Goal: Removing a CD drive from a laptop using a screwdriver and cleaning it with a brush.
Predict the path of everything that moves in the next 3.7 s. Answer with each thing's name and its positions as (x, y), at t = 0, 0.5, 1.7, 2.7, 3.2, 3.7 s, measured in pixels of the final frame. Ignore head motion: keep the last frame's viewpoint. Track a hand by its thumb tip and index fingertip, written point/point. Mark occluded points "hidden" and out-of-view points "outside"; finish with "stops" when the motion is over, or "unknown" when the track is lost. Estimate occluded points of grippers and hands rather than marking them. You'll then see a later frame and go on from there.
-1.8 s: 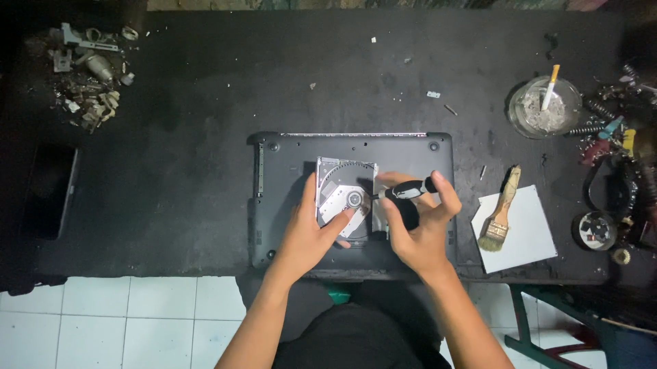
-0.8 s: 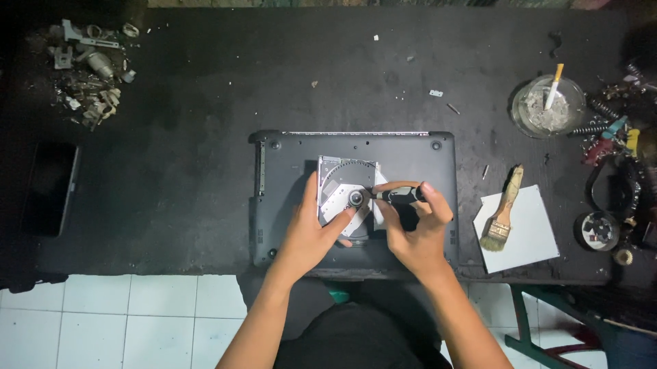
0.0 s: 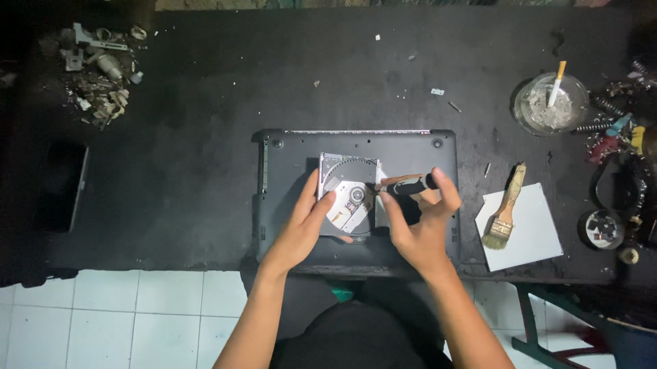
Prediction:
black and white screwdriver: (409, 184) (445, 171) (444, 168) (443, 175) (456, 171) (448, 160)
left hand: (345, 195)/(325, 169) (361, 218)/(321, 178) unknown
right hand: (387, 194)/(434, 170) (414, 179)/(484, 152) (419, 174)/(479, 152) (423, 183)/(468, 160) (440, 179)/(486, 151) (436, 176)/(457, 145)

